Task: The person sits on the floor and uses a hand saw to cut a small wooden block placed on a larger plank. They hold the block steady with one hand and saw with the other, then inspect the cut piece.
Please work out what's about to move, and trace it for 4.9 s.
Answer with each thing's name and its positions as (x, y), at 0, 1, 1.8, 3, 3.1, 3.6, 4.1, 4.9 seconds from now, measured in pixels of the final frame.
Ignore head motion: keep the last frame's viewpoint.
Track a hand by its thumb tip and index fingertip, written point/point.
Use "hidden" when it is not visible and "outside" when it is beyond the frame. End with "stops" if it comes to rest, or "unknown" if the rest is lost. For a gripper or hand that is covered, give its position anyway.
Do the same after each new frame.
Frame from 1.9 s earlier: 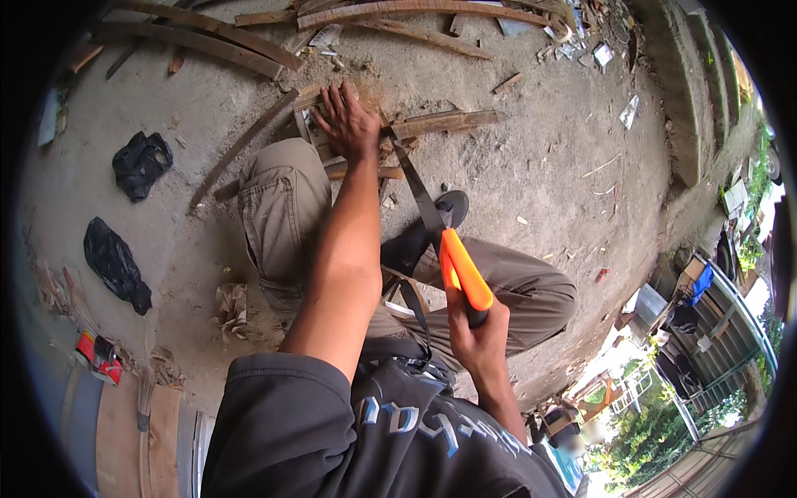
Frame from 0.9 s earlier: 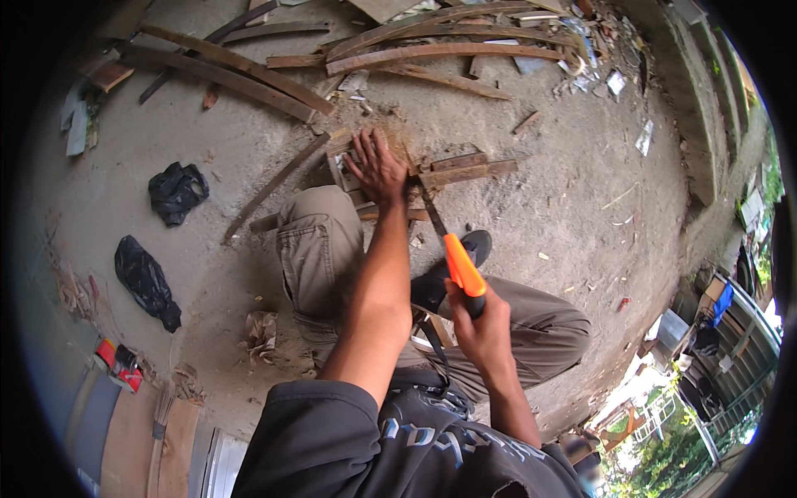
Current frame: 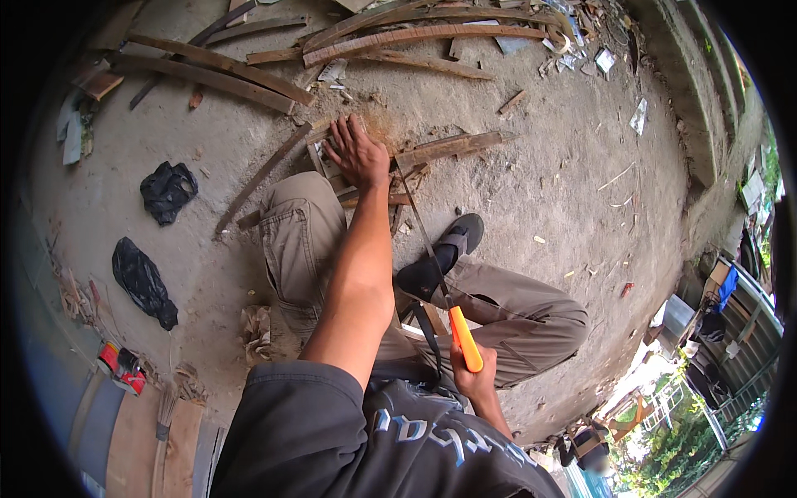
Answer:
hand saw with orange handle: (442, 284) (444, 283) (420, 224) (421, 241) (421, 246) (412, 243) (426, 242) (444, 261)
right hand: (452, 345)/(455, 352) (453, 345)/(455, 350) (423, 277)/(428, 289) (421, 291)/(425, 301) (423, 298)/(427, 305) (414, 300)/(416, 299) (421, 300)/(424, 296) (444, 313)/(446, 317)

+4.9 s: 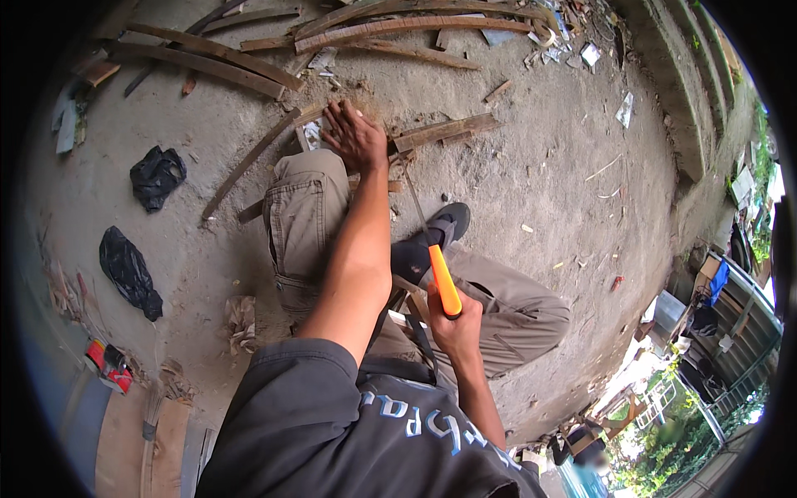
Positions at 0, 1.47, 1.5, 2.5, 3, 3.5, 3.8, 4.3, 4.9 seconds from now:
hand saw with orange handle: (428, 239) (417, 273) (419, 273) (441, 261) (428, 233) (417, 224) (421, 218) (443, 287) (419, 238)
long brown wooden slat: (387, 147) (374, 160) (378, 159) (391, 165) stops
left hand: (360, 116)/(343, 101) (352, 119)/(323, 112) (355, 118)/(324, 111) (373, 133)/(346, 112) (373, 140)/(346, 116) (373, 138)/(344, 112) stops
right hand: (429, 293)/(432, 298) (413, 314)/(414, 328) (414, 312)/(415, 326) (446, 317)/(449, 328) (432, 287)/(436, 302) (411, 266)/(418, 278) (415, 254)/(423, 269) (447, 342)/(448, 347) (414, 275)/(418, 277)

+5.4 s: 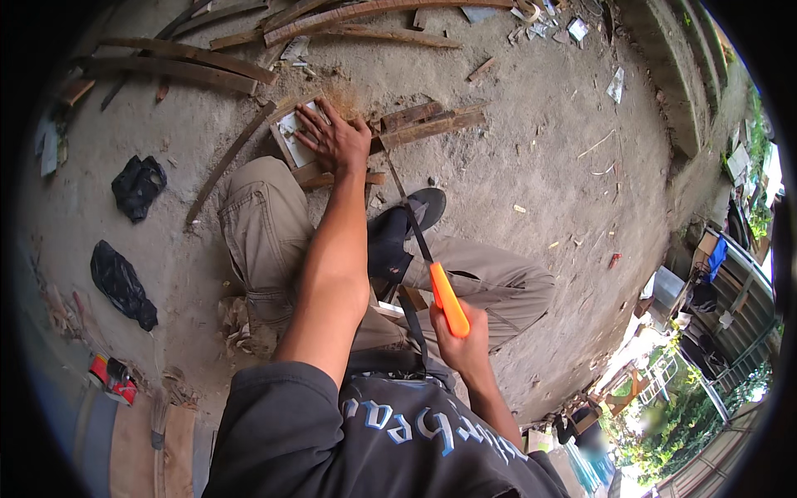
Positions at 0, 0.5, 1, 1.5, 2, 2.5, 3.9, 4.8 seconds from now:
hand saw with orange handle: (427, 253) (410, 206) (409, 237) (405, 198) (402, 198) (454, 278) (425, 260) (435, 269)
right hand: (435, 310)/(436, 312) (414, 255)/(414, 256) (409, 282)/(412, 283) (409, 247)/(412, 249) (403, 241)/(409, 245) (463, 335)/(467, 341) (435, 305)/(436, 307) (444, 327)/(444, 330)

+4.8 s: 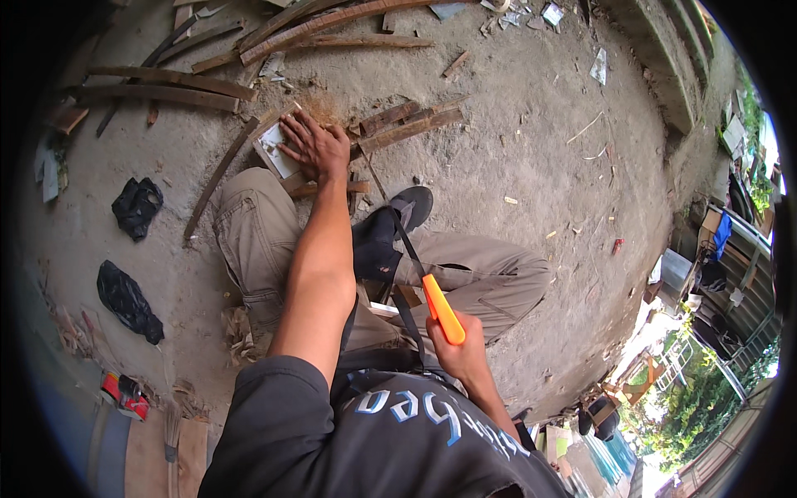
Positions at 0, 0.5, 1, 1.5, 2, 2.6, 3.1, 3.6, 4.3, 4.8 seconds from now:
hand saw with orange handle: (417, 264) (393, 227) (419, 245) (398, 221) (420, 236) (431, 267) (461, 287) (412, 298) (405, 278) (395, 259)
long brown wooden slat: (352, 152) (354, 148) (354, 145) (353, 145) (361, 160) (339, 139) (292, 127) (298, 136) (307, 128) (319, 141)
left hand: (329, 124)/(296, 108) (332, 120)/(296, 106) (332, 123)/(297, 108) (326, 122)/(297, 107) (336, 128)/(314, 109) (363, 148)/(346, 120) (316, 135)/(303, 112) (316, 138)/(312, 125) (318, 132)/(318, 115) (336, 144)/(327, 131)
right hand: (429, 321)/(431, 325) (390, 262)/(396, 266) (429, 302)/(436, 309) (397, 261)/(400, 262) (436, 283)/(441, 291) (430, 326)/(434, 326) (440, 343)/(447, 345) (406, 343)/(415, 345) (397, 319)/(409, 323) (384, 300)/(394, 305)

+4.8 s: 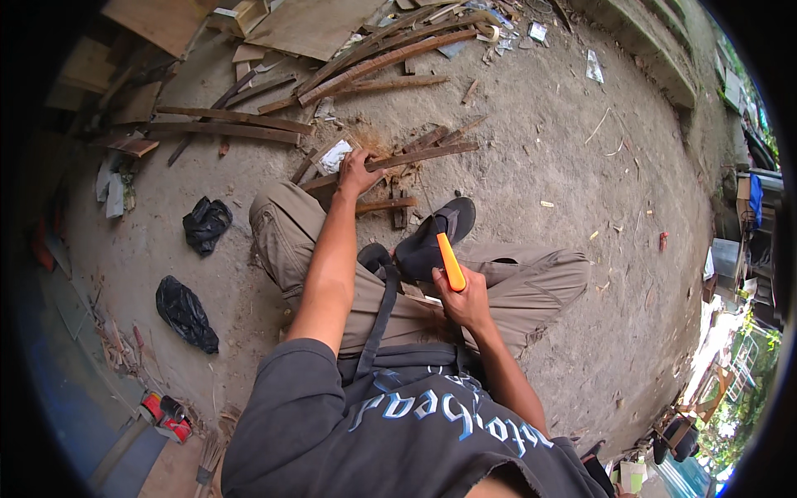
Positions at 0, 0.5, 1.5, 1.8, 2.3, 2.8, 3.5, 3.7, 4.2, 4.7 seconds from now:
hand saw with orange handle: (440, 233) (426, 231) (421, 212) (424, 205) (416, 200) (420, 188) (417, 186) (418, 178) (412, 161) (426, 187)
long brown wooden slat: (369, 167) (368, 167) (386, 171) (385, 169) (386, 172) (387, 162) stops
left hand: (383, 167)/(374, 158) (382, 162)/(375, 157) (366, 146)/(342, 138) (365, 146)/(341, 138) (370, 143)/(345, 136) (364, 141)/(344, 135) (364, 139)/(346, 135) (363, 145)/(346, 136) stops
right hand: (434, 272)/(444, 280) (426, 271)/(434, 275) (425, 254)/(438, 267) (432, 237)/(446, 254) (422, 235)/(432, 247) (429, 218)/(448, 235) (419, 208)/(431, 222) (422, 205)/(438, 217) (421, 185)/(441, 199) (436, 213)/(445, 220)

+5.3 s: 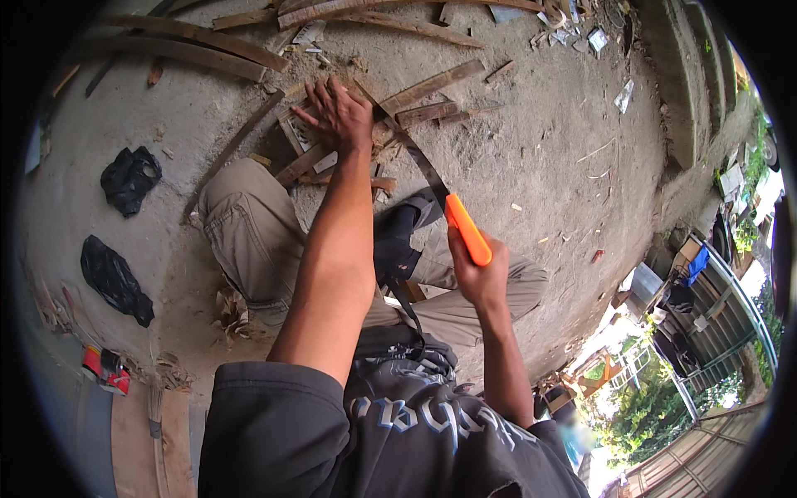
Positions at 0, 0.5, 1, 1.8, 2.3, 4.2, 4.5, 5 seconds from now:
hand saw with orange handle: (443, 195) (420, 209) (432, 246) (439, 219) (420, 236) (440, 277) (427, 280) (435, 280)
long brown wooden slat: (374, 115) (361, 106) (385, 149) (391, 144) (390, 153) (336, 136) (332, 138) (321, 133)
left hand: (344, 97)/(331, 84) (337, 85)/(324, 73) (383, 112)/(368, 89) (386, 106)/(378, 122) (393, 117)/(385, 132) (335, 146)/(332, 126) (329, 146)/(322, 129) (313, 147)/(301, 131)
right hand: (450, 237)/(455, 242) (423, 247)/(428, 249) (428, 283)/(428, 291) (438, 264)/(440, 274) (414, 276)/(416, 285) (432, 320)/(435, 317) (422, 321)/(426, 321) (429, 317)/(432, 314)

